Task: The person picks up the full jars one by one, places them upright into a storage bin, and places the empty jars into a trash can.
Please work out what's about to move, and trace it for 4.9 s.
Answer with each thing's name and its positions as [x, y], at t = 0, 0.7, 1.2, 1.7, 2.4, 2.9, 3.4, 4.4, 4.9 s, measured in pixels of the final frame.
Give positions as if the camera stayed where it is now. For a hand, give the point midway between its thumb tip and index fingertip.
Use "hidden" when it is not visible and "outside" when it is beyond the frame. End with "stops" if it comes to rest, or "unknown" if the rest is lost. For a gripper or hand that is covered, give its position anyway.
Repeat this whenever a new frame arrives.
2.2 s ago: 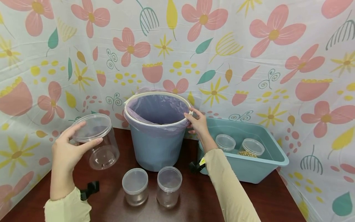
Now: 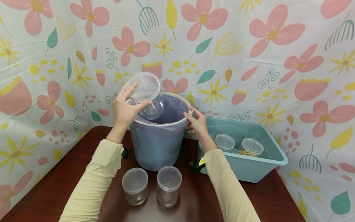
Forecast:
wide clear plastic jar with lid: [146, 96] [148, 108] [149, 115] hidden hidden hidden hidden hidden hidden
left hand: [150, 92] [152, 104] [153, 109] [151, 105] [149, 111] [144, 119] [145, 130] [148, 154] [150, 159]

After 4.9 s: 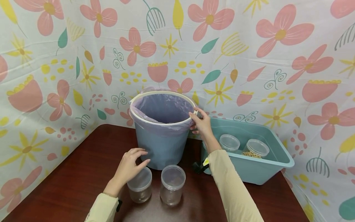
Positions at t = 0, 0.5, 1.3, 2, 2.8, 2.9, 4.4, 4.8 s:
short clear plastic jar with lid: [140, 185] [140, 185] [140, 185] [140, 186] [141, 185] [141, 183] [136, 131] [136, 109]
left hand: [155, 157] [156, 161] [154, 171] [152, 175] [152, 178] [153, 176] [146, 123] [145, 97]

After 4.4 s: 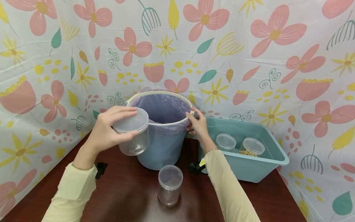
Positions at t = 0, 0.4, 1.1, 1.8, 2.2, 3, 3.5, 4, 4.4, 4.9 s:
short clear plastic jar with lid: [133, 131] [132, 110] [150, 96] [157, 115] [157, 120] [153, 119] stops
left hand: [143, 123] [141, 98] [158, 85] [167, 113] [167, 115] [162, 117] [165, 128] [170, 144] [175, 160] [180, 174]

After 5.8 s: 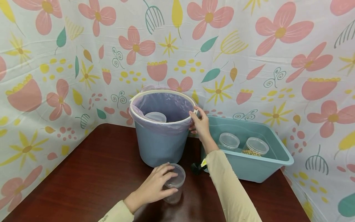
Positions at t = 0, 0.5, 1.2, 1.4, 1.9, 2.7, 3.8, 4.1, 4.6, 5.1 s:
tall clear plastic jar with lid: [173, 184] [173, 184] [173, 182] [172, 179] [171, 172] [170, 157] [168, 134] [166, 122] [162, 101] [159, 102]
left hand: [184, 183] [185, 182] [185, 178] [185, 176] [183, 168] [182, 151] [178, 126] [174, 114] [169, 97] [167, 100]

